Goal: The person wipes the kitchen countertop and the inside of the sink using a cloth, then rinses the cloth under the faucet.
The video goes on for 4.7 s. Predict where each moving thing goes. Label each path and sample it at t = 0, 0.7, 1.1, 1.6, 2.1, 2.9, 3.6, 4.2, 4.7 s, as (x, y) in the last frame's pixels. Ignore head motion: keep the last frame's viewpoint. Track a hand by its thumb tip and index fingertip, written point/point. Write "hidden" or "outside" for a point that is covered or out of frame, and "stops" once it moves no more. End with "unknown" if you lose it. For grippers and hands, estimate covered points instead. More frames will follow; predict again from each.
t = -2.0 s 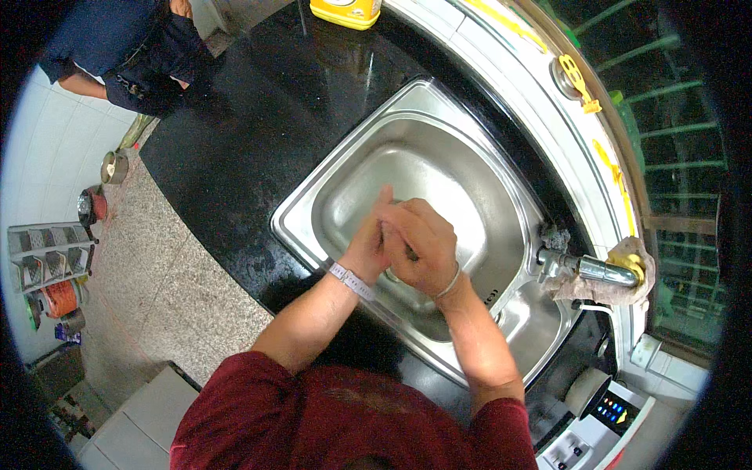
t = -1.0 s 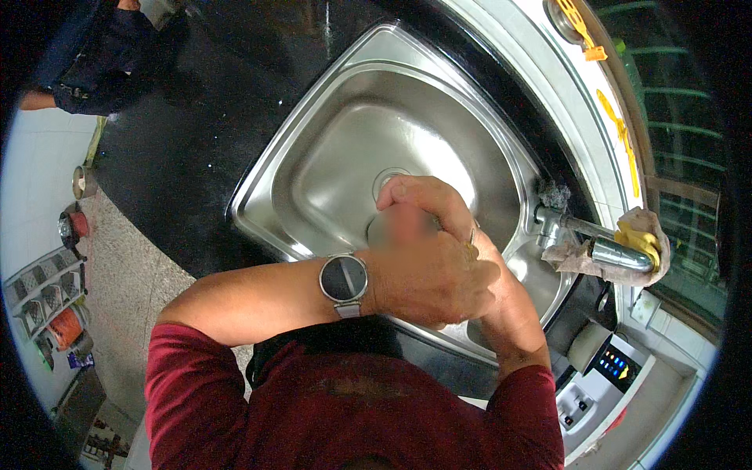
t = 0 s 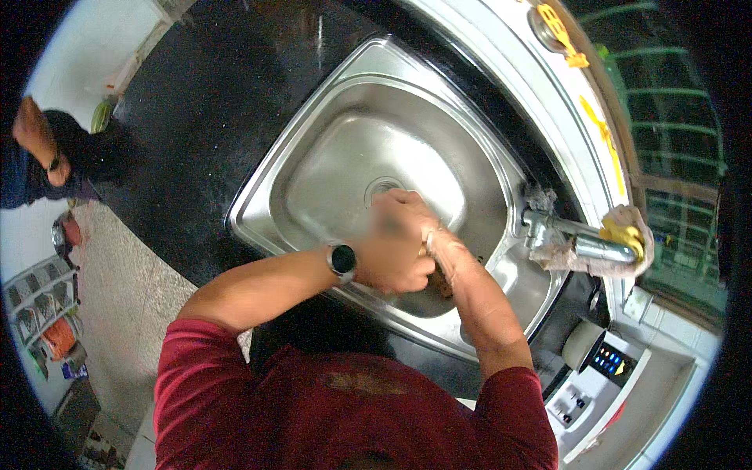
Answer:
grey cleaning cloth: hidden (366, 233) (236, 297) (112, 349) (131, 326) (276, 87) (453, 110) (425, 70) (524, 138)
left hand: (405, 280)/(409, 275) (306, 214)/(323, 215) (117, 225)/(159, 216) unknown
right hand: (377, 204)/(375, 212) (431, 245)/(426, 195) (382, 299)/(347, 280) (181, 327)/(164, 269) (187, 314)/(195, 283) (247, 78)/(261, 49) (465, 114)/(467, 99) (433, 85)/(442, 73) (536, 109)/(547, 115)

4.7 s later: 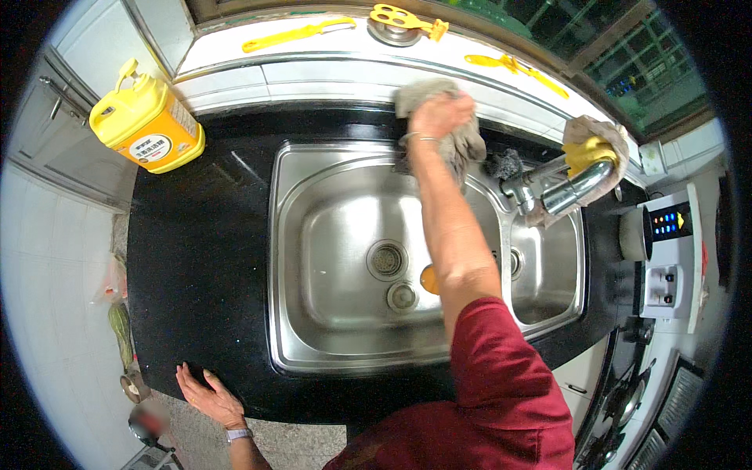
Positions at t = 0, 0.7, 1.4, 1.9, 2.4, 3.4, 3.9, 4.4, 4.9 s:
grey cleaning cloth: (447, 127) (442, 159) (275, 221) (281, 203) (262, 288) (174, 239) (165, 362) (186, 372) (285, 379)
left hand: (202, 373)/(181, 367) (204, 373)/(183, 367) (201, 373)/(182, 367) (207, 372)/(184, 365) (207, 369)/(185, 362) (238, 381)/(221, 366) (251, 394)/(242, 382) (246, 429)/(249, 426) (257, 448)/(260, 444)
right hand: (435, 95)/(448, 91) (438, 177)/(434, 168) (267, 201)/(270, 193) (273, 204)/(278, 191) (248, 235)/(251, 226) (146, 234)/(139, 202) (170, 389)/(150, 371) (180, 391)/(166, 367) (272, 368)/(282, 342)

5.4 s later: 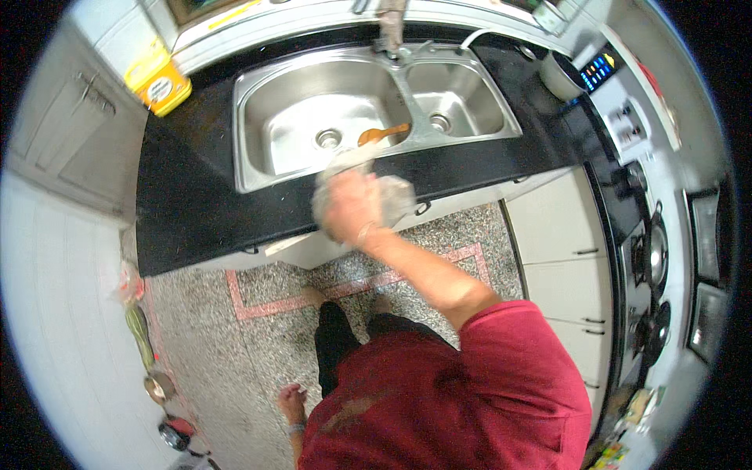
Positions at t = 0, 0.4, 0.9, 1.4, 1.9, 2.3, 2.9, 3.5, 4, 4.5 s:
grey cleaning cloth: (362, 197) (360, 195) (370, 192) (480, 165) (488, 160) (506, 135) (508, 89) (482, 60) (421, 30) (476, 33)
left hand: (293, 388)/(297, 386) (259, 349)/(260, 347) (269, 322)/(267, 325) (290, 304)/(290, 305) (354, 351)/(348, 348) (367, 325)/(363, 323) (408, 297)/(407, 297) (444, 180)/(444, 185) (459, 192)/(456, 200) (458, 191)/(457, 196)
right hand: (333, 207)/(337, 179) (344, 209)/(350, 185) (344, 210)/(351, 187) (471, 159)/(479, 146) (489, 129)/(489, 131) (524, 121)/(530, 120) (491, 86)/(495, 73) (473, 50)/(476, 44) (410, 36)/(401, 31) (483, 31)/(479, 23)

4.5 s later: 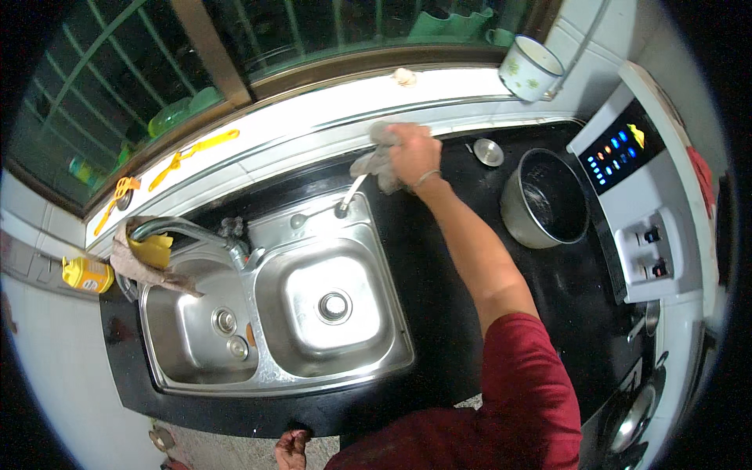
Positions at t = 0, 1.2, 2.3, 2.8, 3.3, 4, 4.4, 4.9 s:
grey cleaning cloth: (385, 157) (553, 308) (404, 379) (560, 418) outside outside outside (599, 440)
left hand: (302, 436)/(307, 434) (329, 418)/(330, 419) (286, 463)/(285, 460) (375, 467)/(369, 465) (410, 463)/(407, 460) (449, 468)/(443, 464) outside outside
right hand: (399, 149)/(393, 133) (564, 297)/(564, 292) (406, 382)/(412, 373) (567, 411)/(565, 409) outside outside outside (602, 431)/(604, 425)

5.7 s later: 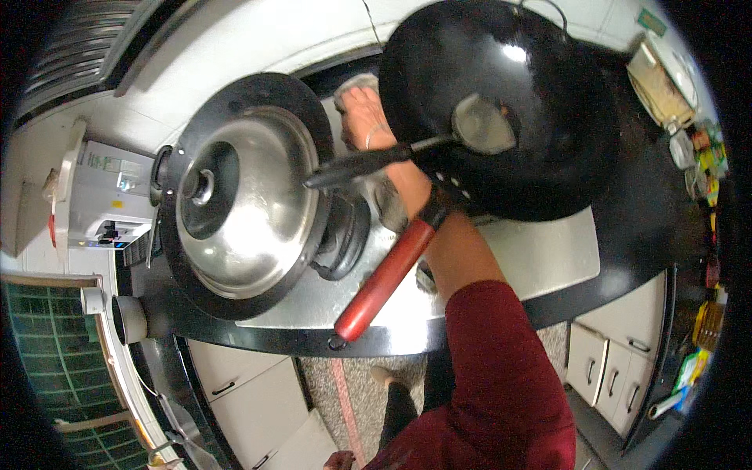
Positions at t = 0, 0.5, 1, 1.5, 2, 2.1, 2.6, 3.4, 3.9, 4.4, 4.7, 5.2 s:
grey cleaning cloth: (364, 132) (449, 233) (563, 274) (573, 232) (546, 107) (555, 108) (639, 199) (659, 241) (682, 251) (686, 249) (688, 223) (666, 131)
empty clear round plastic container: (698, 181) (698, 181) (698, 181) (698, 181) (698, 181) (698, 181) (698, 181) (698, 181) (698, 181) (694, 186) (691, 217) (675, 203)
left hand: (350, 454)/(350, 453) (342, 432)/(341, 426) (330, 399)/(335, 399) (387, 374)/(388, 378) (443, 362)/(442, 366) (452, 361)/(451, 365) (482, 339)/(479, 342) (508, 372)/(506, 371) (699, 228)/(704, 212) (695, 210)/(700, 183) (688, 236)/(699, 215) (675, 227)/(681, 198)
right hand: (349, 114)/(344, 102) (426, 240)/(416, 225) (547, 275)/(561, 243) (568, 188)/(571, 166) (538, 69)/(534, 57) (555, 69)/(552, 59) (647, 178)/(648, 165) (657, 229)/(662, 212) (689, 232)/(694, 224) (688, 235)/(694, 224) (688, 206)/(691, 192) (669, 111)/(670, 108)

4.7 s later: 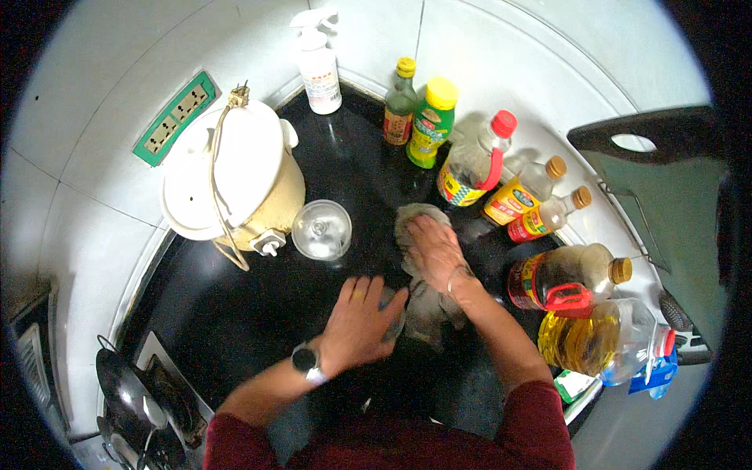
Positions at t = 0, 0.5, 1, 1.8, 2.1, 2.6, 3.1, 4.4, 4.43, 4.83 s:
grey cleaning cloth: (425, 273) (351, 160) (376, 196) (382, 216) (451, 324) (444, 303) (447, 273) (460, 361) (461, 359) (458, 348)
empty clear round plastic container: (383, 311) (326, 336) (322, 325) (315, 326) (340, 324) (406, 205) (405, 184) (394, 183) stops
large dark sauce bottle with red handle and gold cap: (566, 278) (566, 278) (566, 278) (566, 278) (566, 278) (566, 278) (566, 278) (562, 282) (557, 280) (489, 252)
left hand: (390, 338)/(407, 288) (341, 361)/(340, 313) (338, 354)/(337, 303) (328, 349)/(328, 301) (346, 344)/(354, 301) (411, 226)/(420, 173) (415, 220)/(417, 172) (554, 293)/(549, 280) (551, 292)/(548, 279) (472, 259)/(476, 254)
right hand: (415, 250)/(412, 223) (341, 129)/(347, 116) (360, 186)/(357, 167) (373, 192)/(378, 171) (447, 306)/(457, 279) (443, 280)/(453, 252) (449, 244)/(464, 222) (472, 333)/(493, 316) (472, 333)/(493, 316) (459, 327)/(474, 306)

